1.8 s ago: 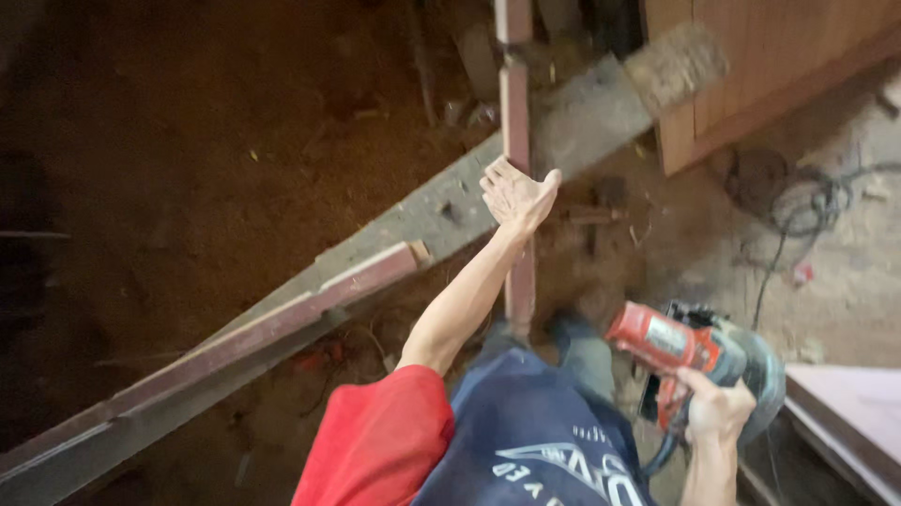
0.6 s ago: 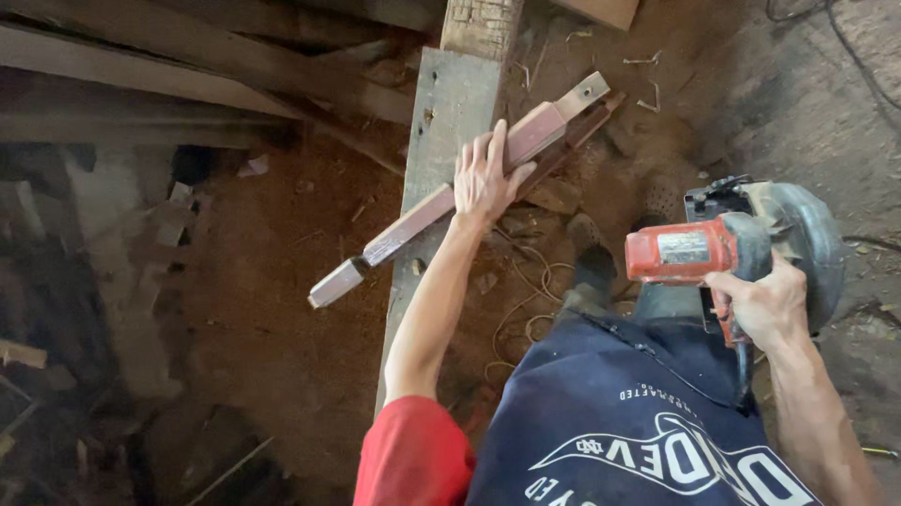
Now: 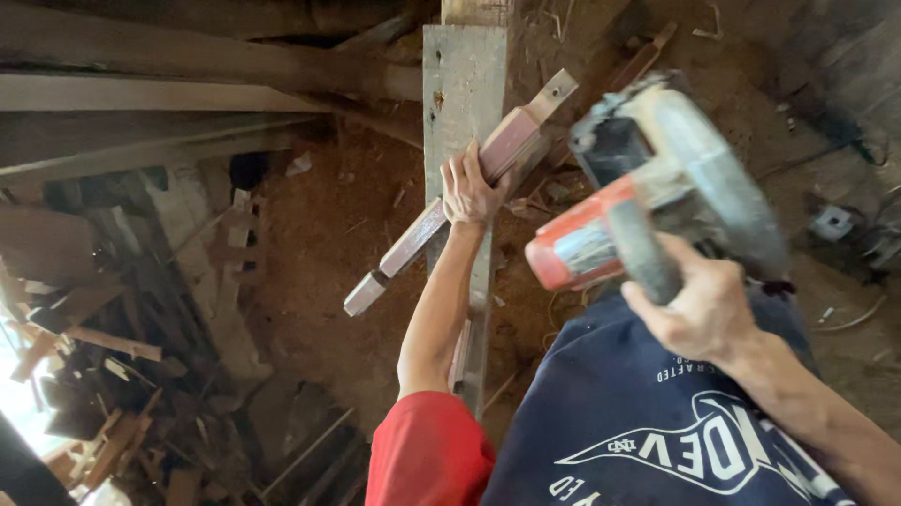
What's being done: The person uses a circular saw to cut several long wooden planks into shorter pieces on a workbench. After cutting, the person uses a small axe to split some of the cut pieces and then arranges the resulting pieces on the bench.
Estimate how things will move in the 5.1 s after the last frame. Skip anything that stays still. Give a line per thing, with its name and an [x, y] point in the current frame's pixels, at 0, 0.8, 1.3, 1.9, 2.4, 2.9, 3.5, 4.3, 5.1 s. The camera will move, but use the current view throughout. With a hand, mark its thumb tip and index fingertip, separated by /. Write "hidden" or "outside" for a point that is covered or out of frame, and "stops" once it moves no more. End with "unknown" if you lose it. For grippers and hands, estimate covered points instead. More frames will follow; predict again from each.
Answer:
red and grey circular saw: [662, 197] [571, 170] [565, 161] [541, 125] [792, 141] [895, 101] [804, 43] [770, 60] [811, 115]
notched reddish wooden plank: [458, 194] [421, 222] [427, 217] [419, 222] [457, 202] [489, 149] [475, 163] stops
notched reddish wooden plank: [631, 70] [631, 70] [631, 70] [631, 70] [631, 70] [631, 70] [631, 70] [623, 91] outside
left hand: [509, 169]/[471, 140] [499, 200]/[493, 172] [491, 181]/[488, 157] [502, 180]/[488, 150] [531, 160]/[495, 132] [575, 68]/[511, 35] [667, 134]/[659, 126] [616, 108]/[605, 98] outside
right hand: [631, 285]/[644, 235] [517, 265]/[516, 221] [511, 260]/[510, 202] [504, 214]/[496, 172] [751, 200]/[768, 174] [847, 127]/[870, 101] [748, 95]/[762, 66] [739, 92]/[752, 71] [855, 116]/[884, 89]

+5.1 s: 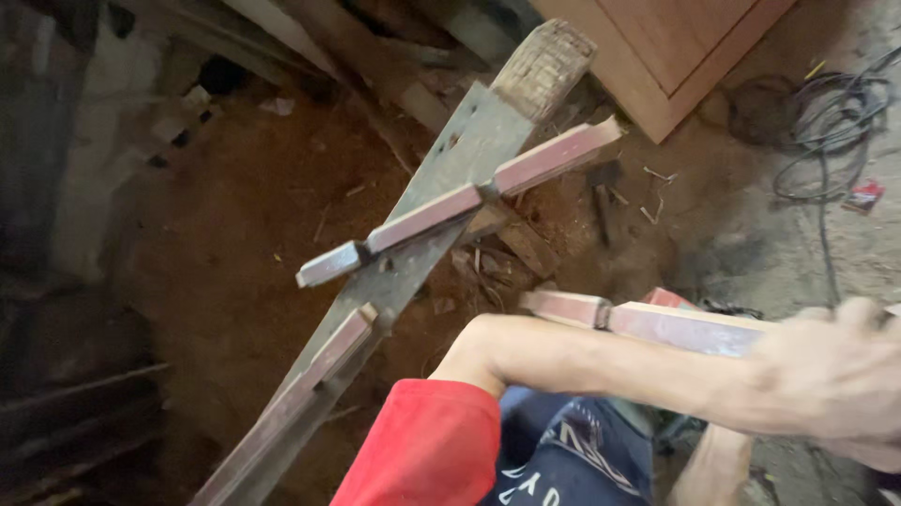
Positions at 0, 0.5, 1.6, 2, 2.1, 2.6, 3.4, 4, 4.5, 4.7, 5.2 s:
red and grey circular saw: [690, 312] [659, 350] [610, 355] [603, 365] [604, 364] [583, 362] [537, 363] [516, 344] [516, 333] [515, 332] [516, 311]
notched reddish wooden plank: [746, 340] [501, 294] [406, 275] [409, 289] [412, 282] [413, 278] [411, 271] [388, 274] [393, 272] [396, 276] [395, 282]
left hand: [838, 377]/[851, 340] [526, 304]/[524, 282] [437, 282]/[443, 253] [445, 291]/[449, 263] [447, 289]/[451, 261] [467, 283]/[465, 248] [443, 274]/[440, 247] [450, 278]/[438, 255] [443, 280]/[443, 260] [445, 288]/[452, 265] [445, 301]/[455, 278]
right hand: [713, 327]/[734, 320] [641, 322]/[652, 308] [588, 355]/[603, 346] [579, 366]/[594, 355] [579, 370]/[595, 355] [561, 380]/[572, 361] [465, 411]/[488, 381] [432, 391]/[458, 350] [433, 380]/[454, 343] [434, 376]/[456, 339] [441, 347]/[462, 310]

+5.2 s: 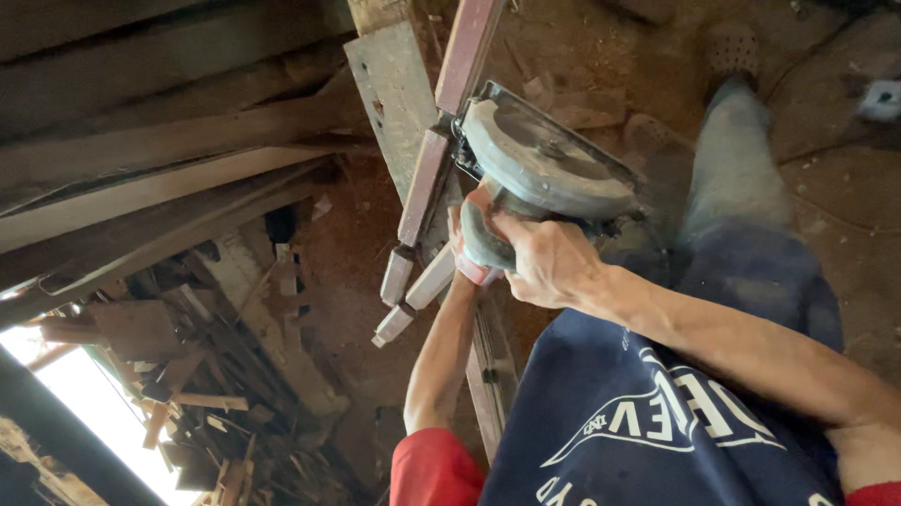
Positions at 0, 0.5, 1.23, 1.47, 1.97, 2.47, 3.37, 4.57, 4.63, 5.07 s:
red and grey circular saw: [542, 171] [715, 111] [752, 84] [740, 85] [715, 106] [755, 129] [660, 188] [585, 189] [584, 192] [577, 183]
notched reddish wooden plank: [453, 246] [467, 242] [474, 237] [410, 277] [349, 203] [473, 226] [483, 213] [454, 224] stops
left hand: [510, 223]/[498, 198] [493, 198]/[465, 185] [411, 289]/[434, 291] [351, 315]/[359, 306] [329, 208]/[284, 191] [488, 234]/[459, 190] [514, 202]/[488, 170] [503, 200]/[479, 184] stops
right hand: [508, 262]/[495, 217] [665, 202]/[675, 170] [714, 145]/[713, 115] [706, 143]/[707, 105] [685, 151]/[693, 130] [704, 171]/[711, 135] [652, 281]/[656, 224] [534, 299]/[527, 242] [534, 299]/[527, 241] [534, 289]/[526, 231]

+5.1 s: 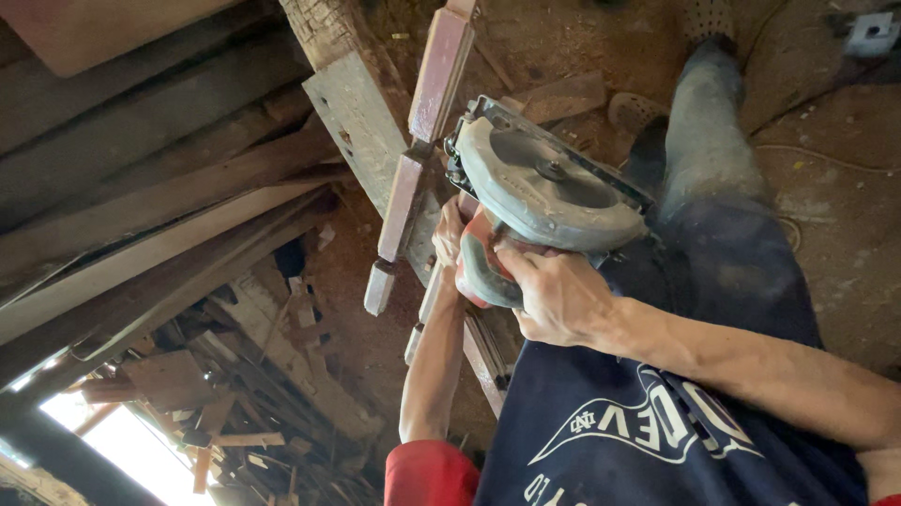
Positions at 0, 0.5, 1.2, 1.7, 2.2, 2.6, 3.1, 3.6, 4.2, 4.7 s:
red and grey circular saw: [542, 194] [528, 183] [524, 178] [720, 39] outside outside outside outside stops
notched reddish wooden plank: [448, 246] [450, 249] [473, 246] [468, 228] [456, 241] [449, 228] stops
left hand: [490, 217]/[462, 197] [490, 218]/[464, 198] [495, 214]/[469, 196] [489, 177]/[448, 153] [490, 187]/[446, 181] [617, 104]/[604, 93] [633, 6]/[621, 5] [647, 37]/[638, 39] [625, 80]/[619, 88] [655, 174]/[661, 177]
right hand: [520, 302]/[501, 247] [516, 294]/[497, 237] [547, 271]/[527, 222] [678, 106]/[672, 57] [709, 48]/[705, 9] outside outside outside [687, 1]/outside [602, 103]/[595, 84]

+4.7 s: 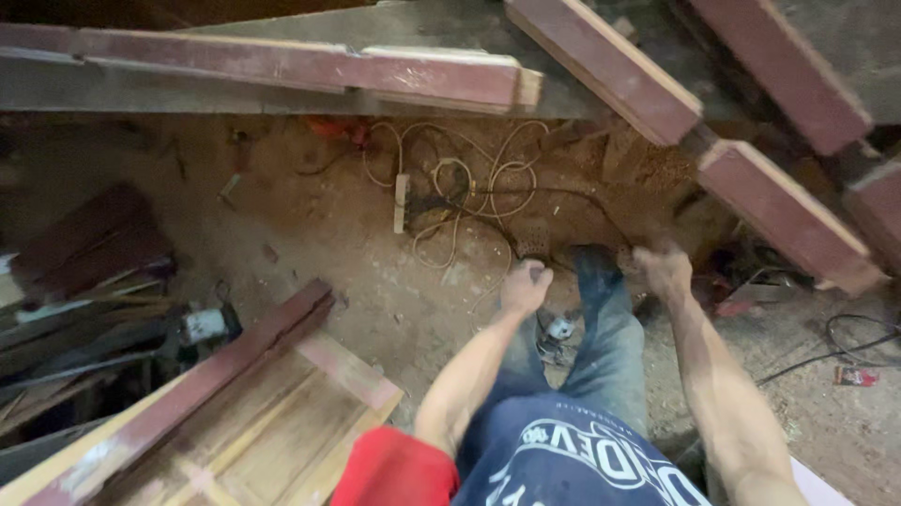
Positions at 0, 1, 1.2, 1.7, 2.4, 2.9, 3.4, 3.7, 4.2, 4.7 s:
notched reddish wooden plank: [802, 91] [802, 91] [802, 91] [760, 71] [842, 337] outside outside outside outside hidden
notched reddish wooden plank: [662, 105] [662, 105] [662, 105] [647, 94] [796, 262] outside outside outside outside hidden
notched reddish wooden plank: hidden [511, 247] [500, 243] [575, 254] [648, 260] [772, 245] [896, 64] [887, 103] outside [855, 85]
left hand: [551, 271]/[542, 265] [502, 266]/[493, 236] [499, 273]/[491, 243] [583, 299]/[569, 265] [654, 323]/[652, 306] [851, 321]/[898, 281] outside outside outside outside
right hand: [637, 249]/[654, 239] [569, 273]/[614, 222] [673, 259]/[784, 171] [727, 239]/[770, 186] [784, 492]/[776, 431] outside outside outside outside [712, 242]/[718, 245]

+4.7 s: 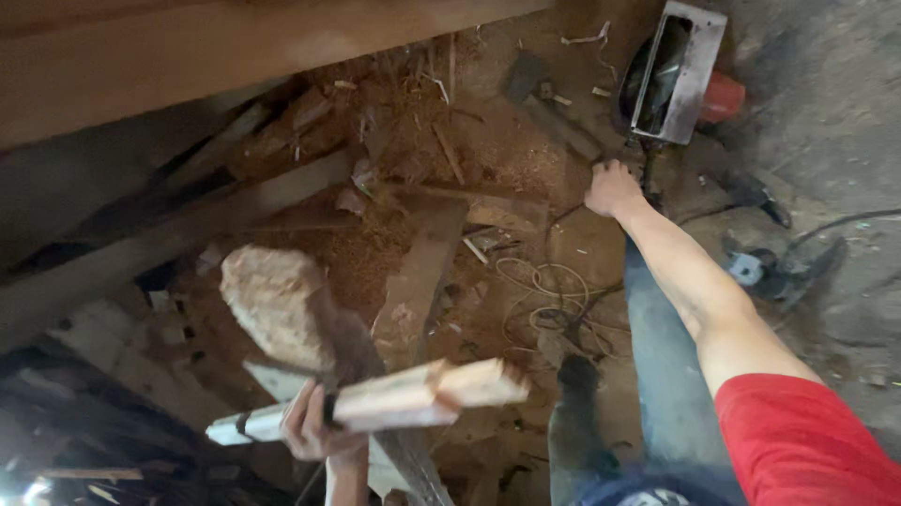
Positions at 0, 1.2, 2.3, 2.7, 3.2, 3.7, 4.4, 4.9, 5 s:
red and grey circular saw: [679, 77] [645, 323] outside outside outside outside outside outside outside
notched reddish wooden plank: [352, 408] [336, 412] [337, 426] [325, 443] [322, 462] [330, 435] [344, 394] [351, 427] [345, 418]
left hand: [363, 392]/[318, 391] [382, 389]/[316, 388] [381, 403]/[346, 393] [372, 419]/[353, 411] [378, 437]/[362, 424] [387, 419]/[363, 402] [297, 418]/[307, 422] [320, 429]/[315, 414] [327, 420]/[333, 414]
right hand: [588, 190]/[600, 167] [618, 363]/[618, 328] outside outside outside outside outside outside outside

